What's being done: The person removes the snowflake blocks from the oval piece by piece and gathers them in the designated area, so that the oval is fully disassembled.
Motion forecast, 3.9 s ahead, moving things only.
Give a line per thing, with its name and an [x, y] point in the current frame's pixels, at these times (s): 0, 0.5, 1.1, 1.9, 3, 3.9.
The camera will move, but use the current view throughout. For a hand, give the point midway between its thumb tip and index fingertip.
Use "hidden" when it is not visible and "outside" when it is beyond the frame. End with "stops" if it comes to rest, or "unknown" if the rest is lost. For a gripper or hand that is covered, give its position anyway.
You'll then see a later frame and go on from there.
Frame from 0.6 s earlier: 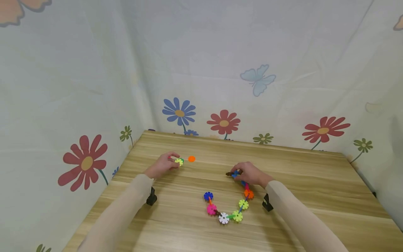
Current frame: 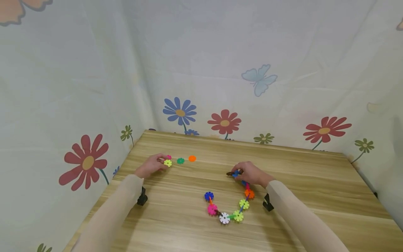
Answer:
left hand: [166, 162] [162, 163] [161, 165] [175, 161] [214, 173] [220, 175]

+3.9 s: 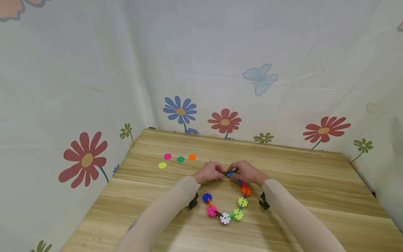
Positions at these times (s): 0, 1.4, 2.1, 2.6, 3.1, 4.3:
brown snowflake block: [225, 173] [224, 172] [224, 172] [216, 169] [204, 167] [179, 168]
left hand: [220, 174] [222, 173] [220, 173] [212, 170] [202, 167] [177, 168]

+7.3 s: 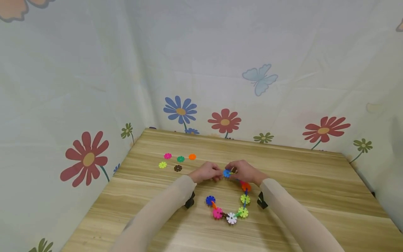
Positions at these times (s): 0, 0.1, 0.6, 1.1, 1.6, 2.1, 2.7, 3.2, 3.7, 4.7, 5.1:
light blue snowflake block: [227, 174] [226, 174] [226, 174] [225, 173] [224, 174] [224, 175] [223, 175] [222, 174] [213, 169] [195, 168] [192, 168]
left hand: [219, 172] [219, 172] [219, 173] [218, 172] [217, 173] [219, 173] [221, 173] [219, 173] [210, 167] [193, 166] [190, 167]

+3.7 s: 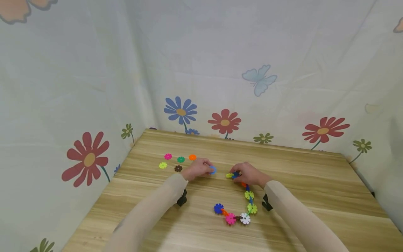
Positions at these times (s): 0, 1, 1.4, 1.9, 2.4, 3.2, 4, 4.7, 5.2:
light blue snowflake block: [213, 169] [195, 168] [192, 168] [193, 168] [193, 168] hidden [193, 167] stops
left hand: [210, 168] [193, 167] [190, 167] [190, 167] [190, 166] [205, 170] [218, 174] [221, 175] [221, 175]

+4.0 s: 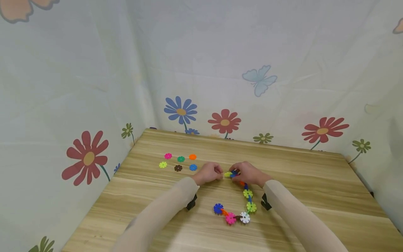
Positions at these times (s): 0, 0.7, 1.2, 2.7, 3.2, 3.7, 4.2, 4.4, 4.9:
yellow snowflake block: [228, 174] [227, 174] [227, 174] [227, 173] [222, 170] [215, 168] [210, 167] stops
left hand: [218, 174] [221, 175] [222, 175] [223, 174] [217, 171] [212, 168] [207, 167] stops

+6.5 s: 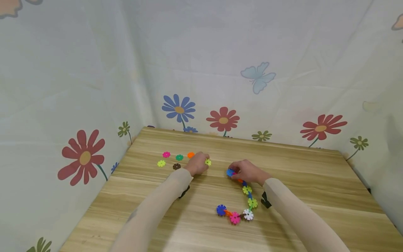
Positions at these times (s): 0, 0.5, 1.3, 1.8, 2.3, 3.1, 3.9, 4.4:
left hand: [204, 162] [207, 165] [219, 172] stops

